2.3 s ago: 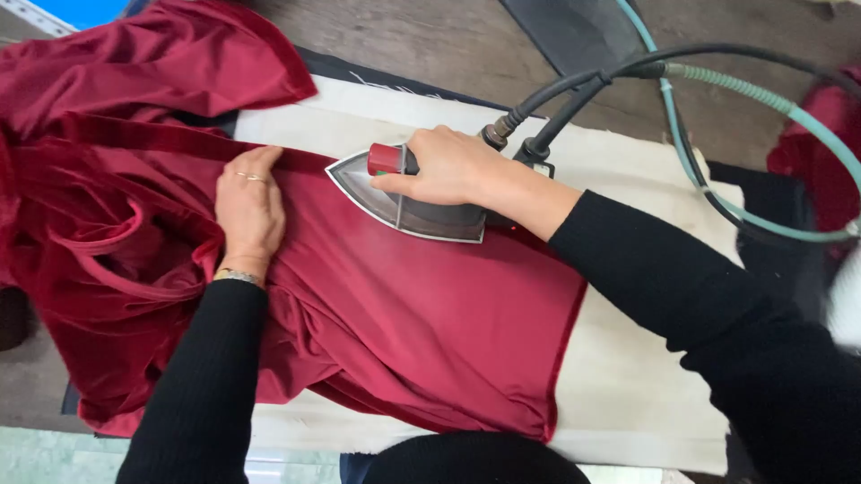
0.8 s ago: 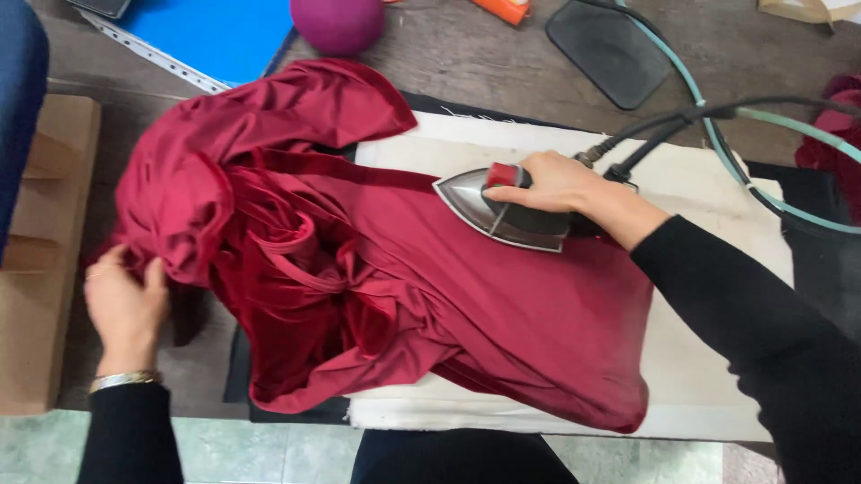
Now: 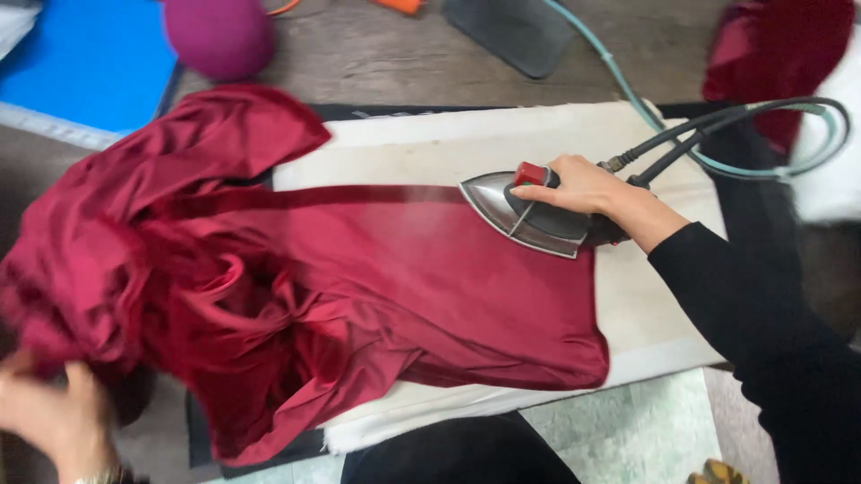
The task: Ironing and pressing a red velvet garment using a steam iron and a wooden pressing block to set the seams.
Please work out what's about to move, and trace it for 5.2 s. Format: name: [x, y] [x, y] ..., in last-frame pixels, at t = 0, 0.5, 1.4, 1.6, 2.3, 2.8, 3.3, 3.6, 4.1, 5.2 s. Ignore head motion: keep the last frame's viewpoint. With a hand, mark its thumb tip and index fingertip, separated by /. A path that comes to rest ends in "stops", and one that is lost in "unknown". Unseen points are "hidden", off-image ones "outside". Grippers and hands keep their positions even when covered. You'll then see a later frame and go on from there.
steam iron: [541, 211] [675, 228] [551, 70] stops
red velvet garment: [289, 282] [289, 282] [289, 282] [289, 282] [289, 282] [289, 282] [289, 282] [289, 282] [289, 282] [308, 280]
dark wooden pressing block: [131, 397] hidden hidden [287, 301] [522, 199] [517, 173] [515, 194] [446, 133] [400, 118] [400, 118]
right hand: [513, 192]/[562, 193] [671, 188]/[693, 215] [549, 15]/[566, 14] [633, 75]/[632, 77] [660, 244]/[660, 256] [656, 243]/[659, 256] [655, 242]/[660, 257] [655, 242]/[659, 257] [567, 213]/[571, 195] [496, 205]/[487, 177]

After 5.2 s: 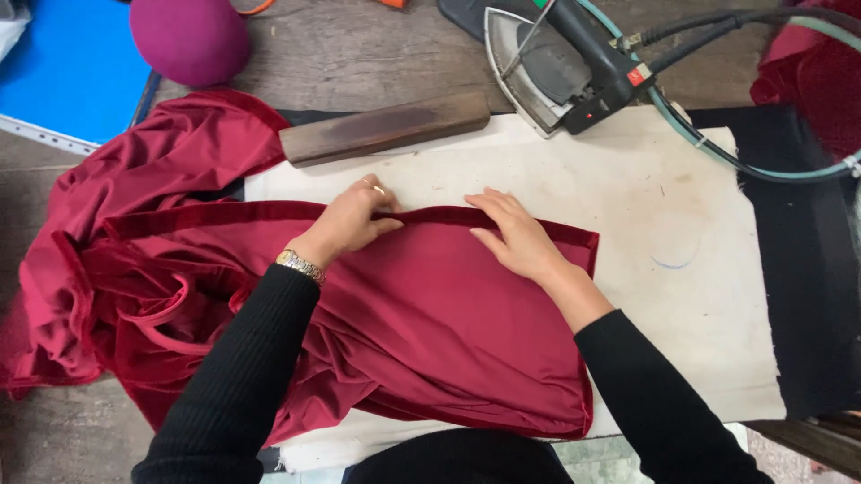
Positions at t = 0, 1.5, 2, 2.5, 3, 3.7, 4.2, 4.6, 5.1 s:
steam iron: [562, 70] [562, 70] [562, 70] [562, 70] [559, 64] [568, 197] [526, 219] [444, 202] [355, 189]
red velvet garment: [296, 289] [342, 297] [343, 299] [328, 296] [328, 296] [326, 305] [324, 307] [306, 302] [300, 303]
dark wooden pressing block: [385, 128] [385, 128] [385, 128] [385, 128] [326, 111] [303, 109] stops
left hand: [398, 228]/[396, 214] [333, 213]/[319, 223] [312, 231]/[311, 245] [313, 183]/[272, 161] [305, 149]/[274, 113] [331, 194]/[310, 198] [329, 207]/[297, 208] [301, 255]/[288, 240] [284, 256]/[278, 246]
right hand: [475, 233]/[467, 202] [641, 280]/[646, 288] [660, 272]/[664, 288] [656, 115]/[665, 109] [529, 14]/[541, 38] [536, 178]/[580, 189] [490, 215]/[531, 218] [397, 197]/[442, 196] [292, 190]/[341, 177]

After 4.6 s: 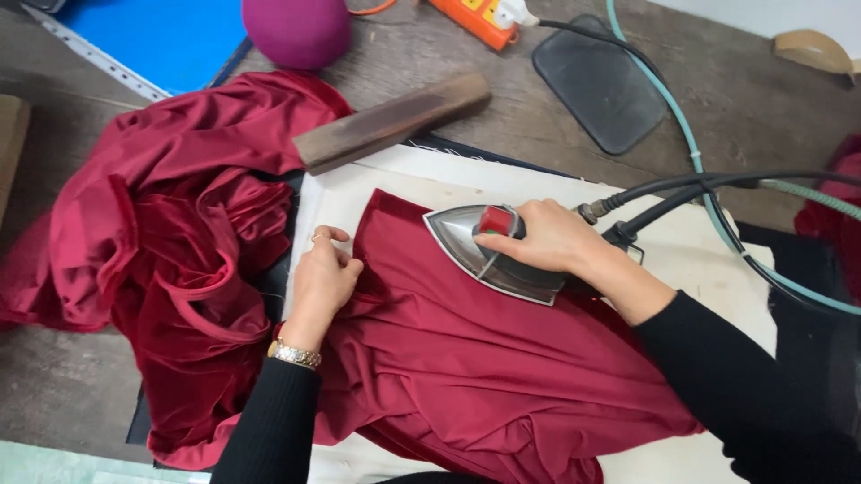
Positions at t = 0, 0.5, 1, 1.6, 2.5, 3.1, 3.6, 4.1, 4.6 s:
steam iron: [511, 253] [427, 216] [453, 219] [487, 240] [690, 293] [642, 123] [638, 130] stops
red velvet garment: [336, 309] [325, 307] [330, 309] [367, 308] stops
dark wooden pressing block: [391, 122] [391, 122] [391, 122] [399, 121] [460, 221] [520, 255] [507, 267] [533, 272] [467, 171]
left hand: [352, 265]/[343, 245] [333, 260]/[329, 248] [319, 272]/[316, 264] [348, 164]/[338, 123] [421, 234]/[440, 189] [508, 267]/[512, 222] [491, 281]/[496, 246] [511, 292]/[537, 252] [450, 194]/[457, 150]
right hand: [479, 241]/[519, 250] [379, 206]/[424, 203] [401, 201]/[446, 203] [445, 228]/[487, 224] [684, 267]/[724, 295] [634, 72]/[657, 104] [731, 255]/[736, 251] [742, 446]/[738, 432] [727, 441]/[733, 428]

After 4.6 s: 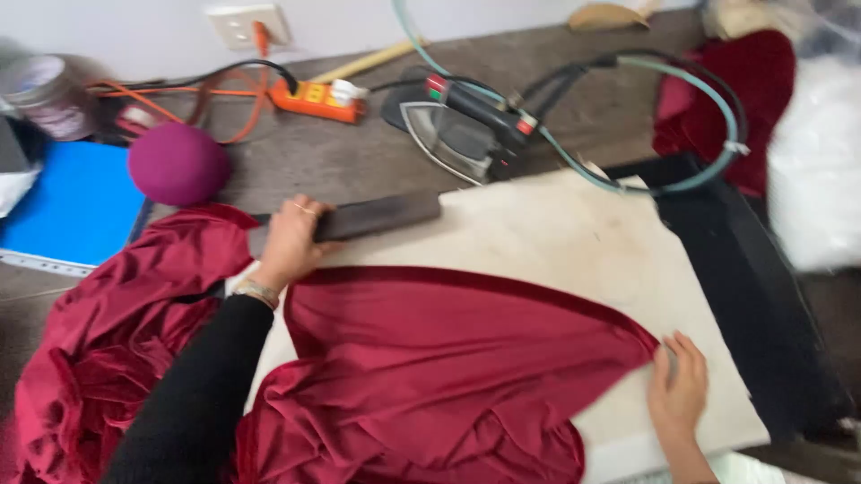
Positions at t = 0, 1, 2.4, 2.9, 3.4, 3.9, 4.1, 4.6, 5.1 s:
red velvet garment: [316, 376] [328, 383] [344, 360] [347, 341] [339, 330] [345, 335] [350, 336] [360, 335] [350, 331]
dark wooden pressing block: [347, 223] [316, 171] stops
left hand: [341, 247]/[330, 211] [254, 338]/[243, 307] [288, 461]/[281, 439] [203, 474]/[204, 460] [276, 455]/[286, 420] [127, 402]/[120, 392] [186, 335]/[169, 330] [169, 323]/[170, 302] [249, 425]/[243, 374]
right hand: [663, 354]/[667, 340] [665, 336]/[670, 334] [618, 319]/[621, 326] [585, 299]/[600, 306] [360, 461]/[340, 385] [390, 447]/[366, 440] outside [390, 361]/[383, 362] [385, 298]/[366, 310]

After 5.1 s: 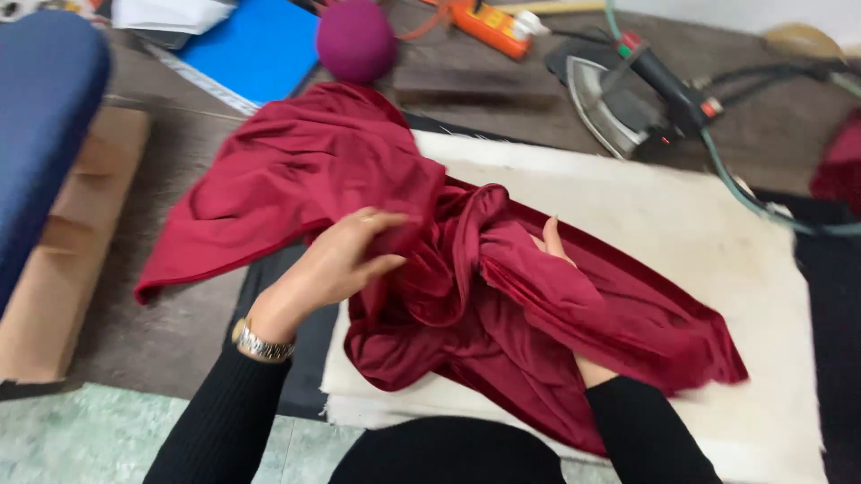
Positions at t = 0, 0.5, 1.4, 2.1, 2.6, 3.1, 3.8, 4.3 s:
red velvet garment: [430, 255] [440, 261] [440, 249] [424, 240] [404, 232] [307, 243] [344, 237] [344, 228]
left hand: [407, 261]/[409, 219] [406, 259]/[389, 244] [441, 287]/[428, 230] [520, 350]/[551, 331] [409, 355]/[419, 357] [169, 225]/[191, 221] [461, 184]/[445, 184] [457, 255]/[454, 197]
right hand: [542, 206]/[499, 221] [595, 276]/[564, 273] [628, 267]/[632, 289] [743, 166]/[736, 167] [811, 128]/[829, 167] [838, 226]/[840, 252] [753, 298]/[756, 292] [693, 324]/[683, 314]

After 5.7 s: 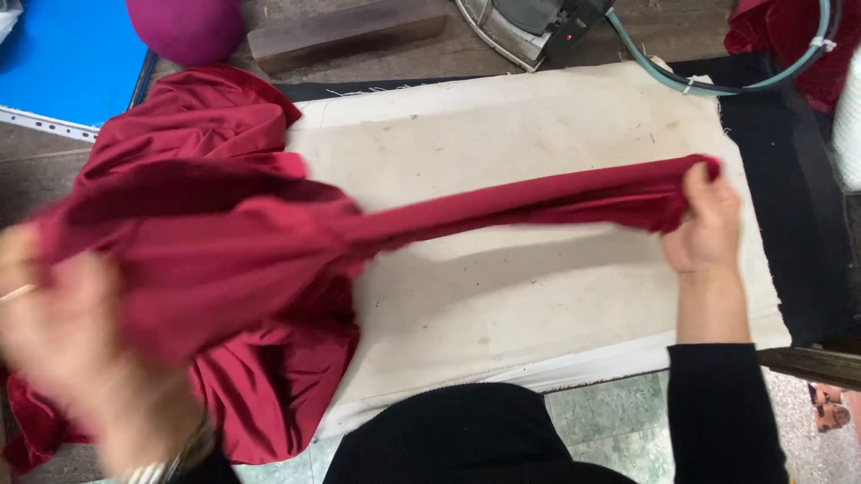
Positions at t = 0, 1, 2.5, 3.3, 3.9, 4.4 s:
red velvet garment: [235, 262] [263, 239] [265, 232] [278, 230] [268, 240] [274, 234]
left hand: [108, 241]/[62, 220] [344, 286]/[329, 204] [383, 159]/[392, 151] [419, 195]/[421, 190] [381, 241]/[382, 242] [422, 233]/[424, 208]
right hand: [692, 166]/[685, 167] [618, 220]/[619, 215] [616, 225]/[617, 219] [606, 216]/[616, 210] stops

